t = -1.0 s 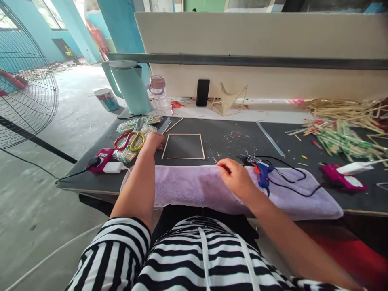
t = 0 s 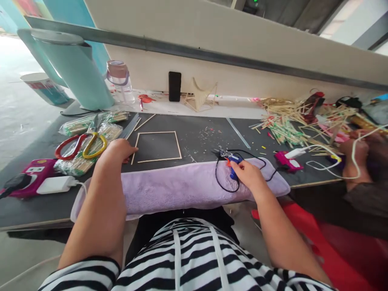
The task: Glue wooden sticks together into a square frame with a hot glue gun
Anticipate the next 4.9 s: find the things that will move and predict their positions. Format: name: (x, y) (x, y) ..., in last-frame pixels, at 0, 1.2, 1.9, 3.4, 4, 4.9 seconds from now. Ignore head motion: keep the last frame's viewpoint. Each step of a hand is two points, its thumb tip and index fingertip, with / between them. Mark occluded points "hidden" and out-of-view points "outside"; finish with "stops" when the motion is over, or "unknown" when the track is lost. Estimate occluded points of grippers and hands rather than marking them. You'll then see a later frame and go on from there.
blue hot glue gun: (233, 162) (162, 146) (155, 158) (153, 160) stops
left hand: (137, 150)/(133, 155) (138, 156)/(135, 158) stops
right hand: (231, 162)/(236, 171) (164, 157)/(166, 153) (158, 171)/(157, 164) (155, 172)/(155, 167) (155, 171)/(153, 166) (154, 171)/(152, 165)

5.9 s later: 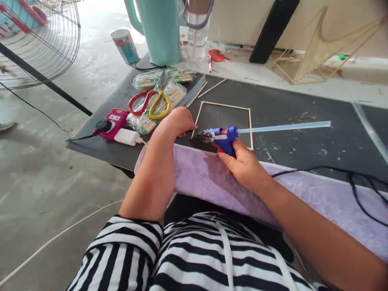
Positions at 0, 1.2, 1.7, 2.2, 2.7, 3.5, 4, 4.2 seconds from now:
blue hot glue gun: (225, 138) (223, 137) (222, 137) (224, 138) (264, 149) (325, 181) (362, 201) (362, 201)
right hand: (219, 153)/(217, 146) (218, 151)/(215, 142) (217, 152)/(216, 142) (219, 152)/(215, 141) (257, 159)/(248, 152) (297, 171)/(289, 171) (210, 141)/(204, 140) (210, 141)/(204, 140)

